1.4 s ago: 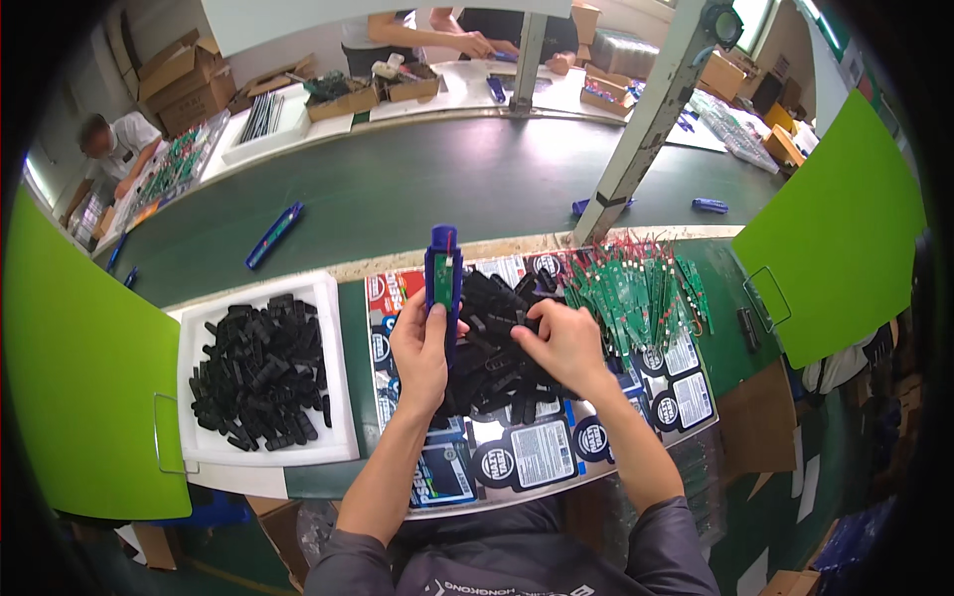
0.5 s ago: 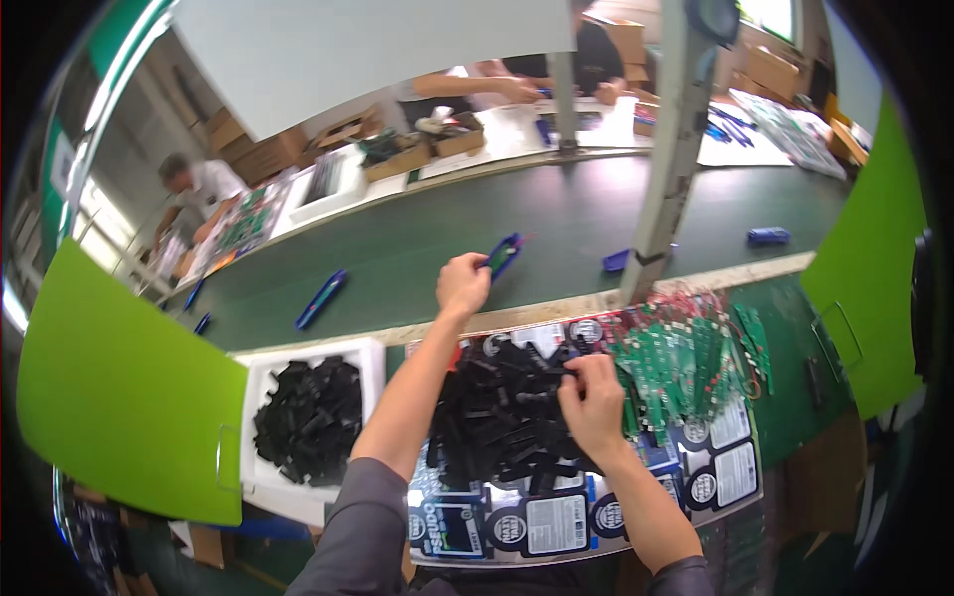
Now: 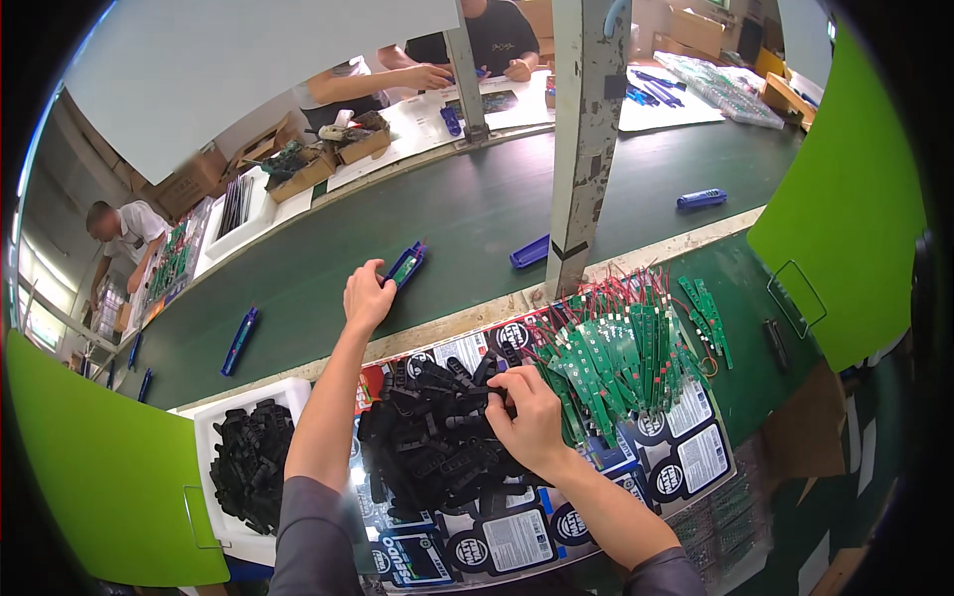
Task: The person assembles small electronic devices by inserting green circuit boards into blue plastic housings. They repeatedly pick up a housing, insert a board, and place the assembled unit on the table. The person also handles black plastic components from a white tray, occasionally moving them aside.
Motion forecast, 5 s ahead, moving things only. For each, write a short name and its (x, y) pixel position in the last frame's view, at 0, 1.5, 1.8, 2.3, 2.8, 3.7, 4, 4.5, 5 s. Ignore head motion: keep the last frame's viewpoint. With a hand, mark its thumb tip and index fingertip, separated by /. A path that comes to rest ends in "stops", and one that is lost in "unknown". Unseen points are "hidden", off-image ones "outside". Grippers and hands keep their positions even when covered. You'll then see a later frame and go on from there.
blue plastic housing with green circuit board: (402, 270) (266, 341) stops
blue plastic housing: (535, 252) (452, 415) (461, 431) (458, 439) (455, 446) (430, 460) (429, 461) (428, 473) (442, 467)
black plastic insert: (498, 395) (466, 403) (474, 420) (466, 414) (466, 422) (458, 420) (458, 419) hidden hidden
green circuit board with red wires: hidden hidden hidden hidden (663, 345) (432, 483) (433, 481) (433, 477) (444, 471)
left hand: (386, 282)/(382, 265) (448, 418)/(448, 394) (467, 423)/(460, 408) (448, 435)/(445, 421) (445, 442)/(443, 426) (427, 445)/(455, 417) (425, 445)/(454, 417) (439, 445)/(466, 419) (447, 440)/(474, 417)
right hand: (496, 395)/(495, 383) (486, 396)/(490, 389) (494, 406)/(510, 385) (583, 366)/(592, 344) (657, 320)/(670, 310) (465, 464)/(466, 437) (461, 462)/(461, 435) (460, 459)/(458, 430) (469, 450)/(467, 423)

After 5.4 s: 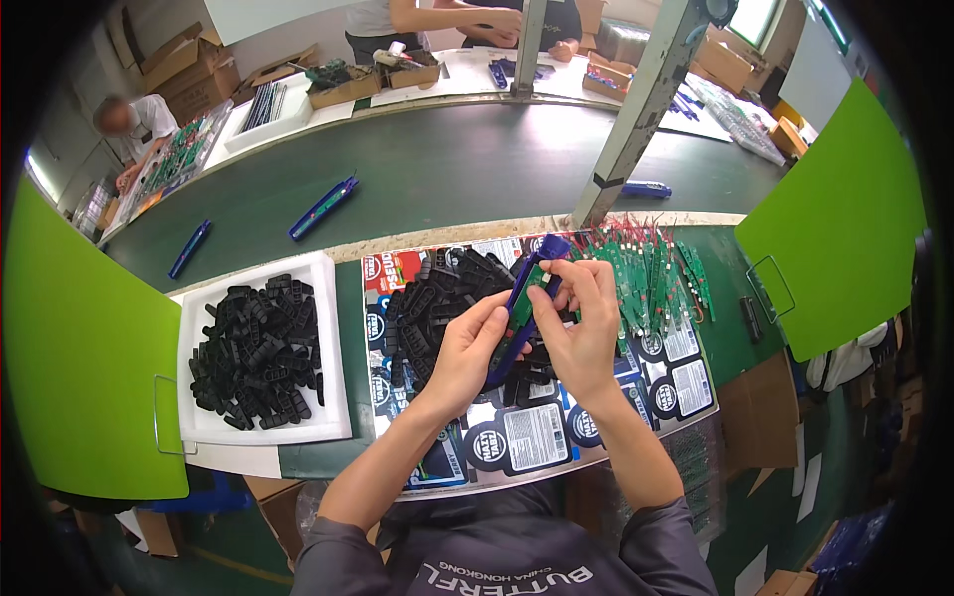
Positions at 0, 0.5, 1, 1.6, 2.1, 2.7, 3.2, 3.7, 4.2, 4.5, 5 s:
blue plastic housing: (525, 302) (527, 301) (468, 252) (427, 193) (383, 205) stops
blue plastic housing: (644, 189) (644, 189) (644, 189) (644, 189) (644, 189) (627, 183) (541, 186) (543, 291) (553, 311) (540, 306) (524, 308)
black plastic insert: hidden hidden hidden (528, 282) (533, 295) (533, 302) (549, 280) (528, 298) (537, 314) (516, 303) (506, 308)
green circuit board with red wires: (525, 301) (526, 298) (469, 247) (431, 190) (402, 198) (370, 208) stops
left hand: (504, 309)/(522, 293) (512, 326)/(519, 295) (455, 271)/(460, 243) (409, 204)/(407, 196) (422, 183)/(425, 162) (588, 203)/(589, 185) (496, 219)/(503, 217) (508, 317)/(508, 300) (514, 326)/(515, 312) (496, 322)/(497, 311) (491, 326)/(493, 317)
right hand: (535, 293)/(549, 267) (530, 291)/(568, 246) (553, 282)/(561, 262) (532, 309)/(526, 285) (532, 308)/(538, 288) (531, 314)/(536, 296) (553, 290)/(558, 278) (544, 294)/(552, 283) (547, 303)/(579, 274) (576, 289)/(589, 268) (615, 270)/(622, 266)

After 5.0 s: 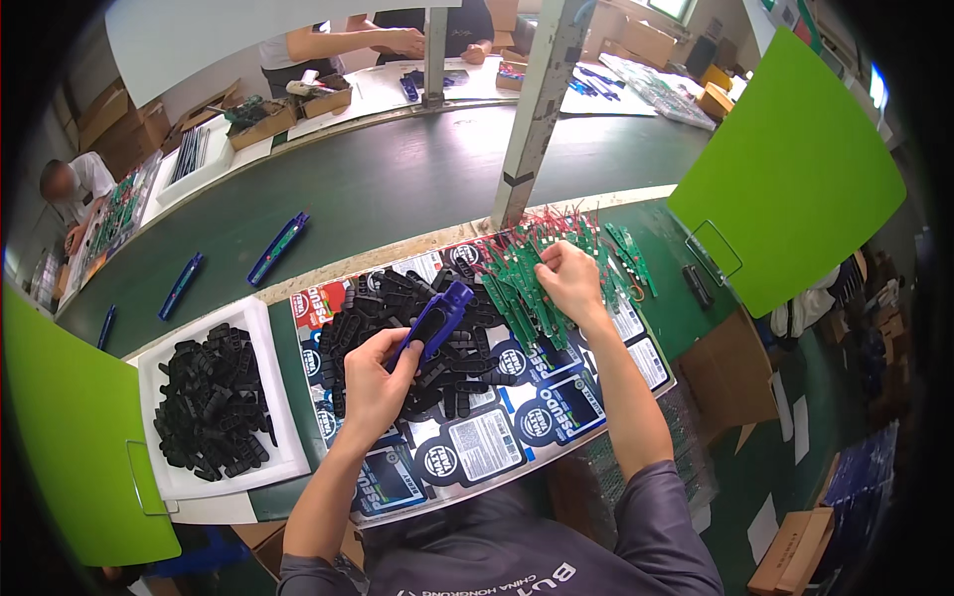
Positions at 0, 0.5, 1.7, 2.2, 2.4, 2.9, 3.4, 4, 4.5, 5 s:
blue plastic housing: (432, 325) (410, 327) (414, 329) (413, 335) (420, 336) (438, 327) (434, 321) (396, 206) (422, 195) (342, 216)
green circuit board with red wires: (543, 283) (500, 299) (421, 344) (422, 343) (427, 342) (442, 320) (436, 316) (396, 206) (423, 192) (345, 214)
left hand: (418, 344)/(420, 335) (420, 335)/(427, 318) (406, 335)/(424, 310) (414, 333)/(435, 310) (420, 336)/(440, 312) (435, 345)/(443, 313) (425, 339)/(427, 307) (377, 224)/(375, 217) (407, 203)/(401, 190) (395, 244)/(391, 236)
right hand: (542, 264)/(549, 259) (507, 292)/(516, 272) (441, 333)/(442, 300) (445, 323)/(438, 299) (448, 323)/(443, 297) (454, 312)/(471, 270) (443, 309)/(472, 250) (453, 320)/(449, 305) stops

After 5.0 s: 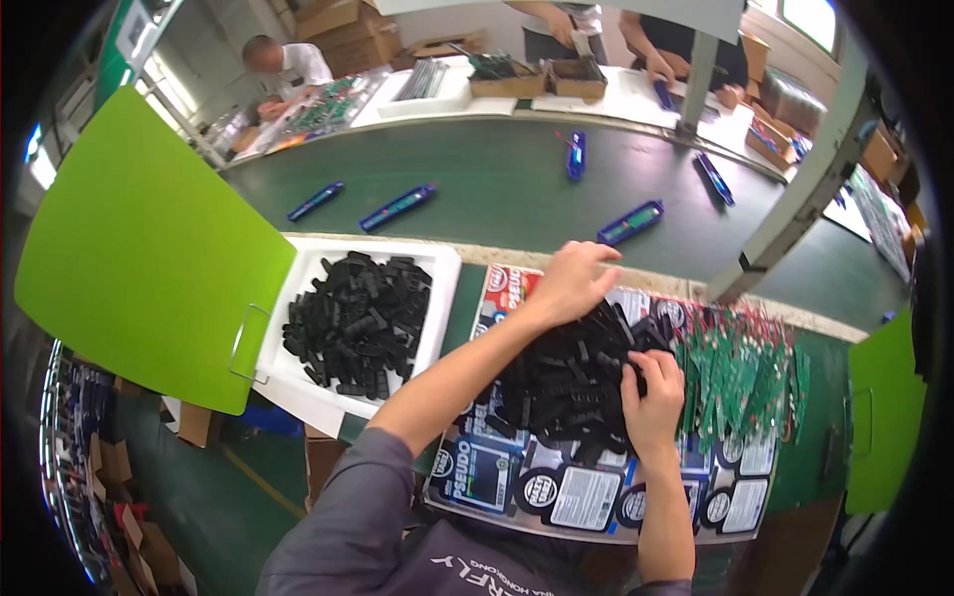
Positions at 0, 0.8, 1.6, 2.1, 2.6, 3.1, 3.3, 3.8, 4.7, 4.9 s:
left hand: (611, 267)/(609, 256) (563, 344)/(555, 310) (568, 358)/(560, 321) (569, 364)/(561, 324) stops
right hand: (629, 372)/(633, 360) (632, 360)/(654, 333) (645, 364)/(648, 349) (647, 366)/(651, 351) (645, 370)/(651, 354) (647, 369)/(652, 353) (645, 369)/(651, 353) stops

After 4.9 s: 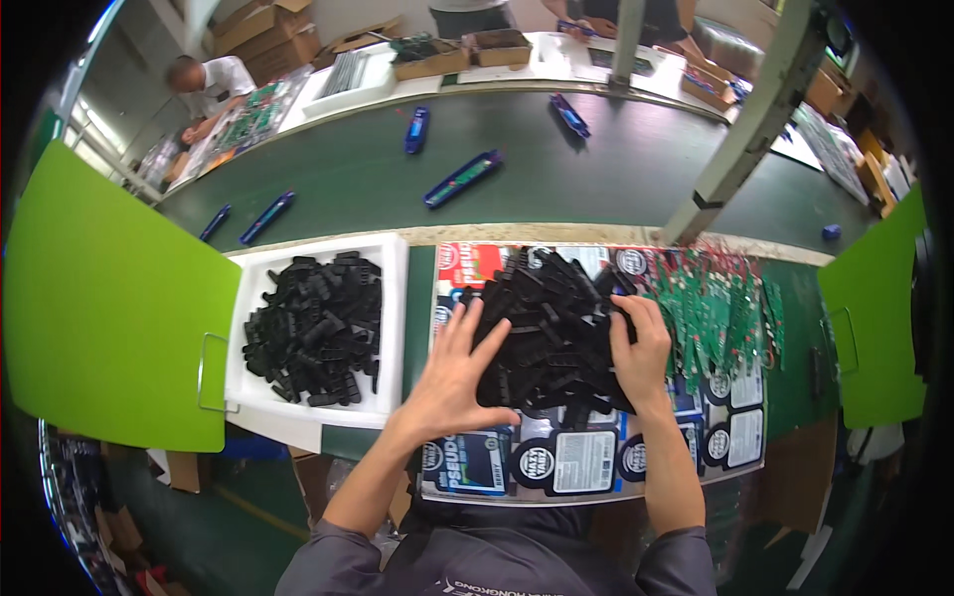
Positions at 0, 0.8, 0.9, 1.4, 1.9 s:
left hand: (515, 418)/(505, 322) (537, 414)/(529, 327) (538, 414)/(530, 327) (555, 389)/(540, 305) (567, 332)/(546, 279)

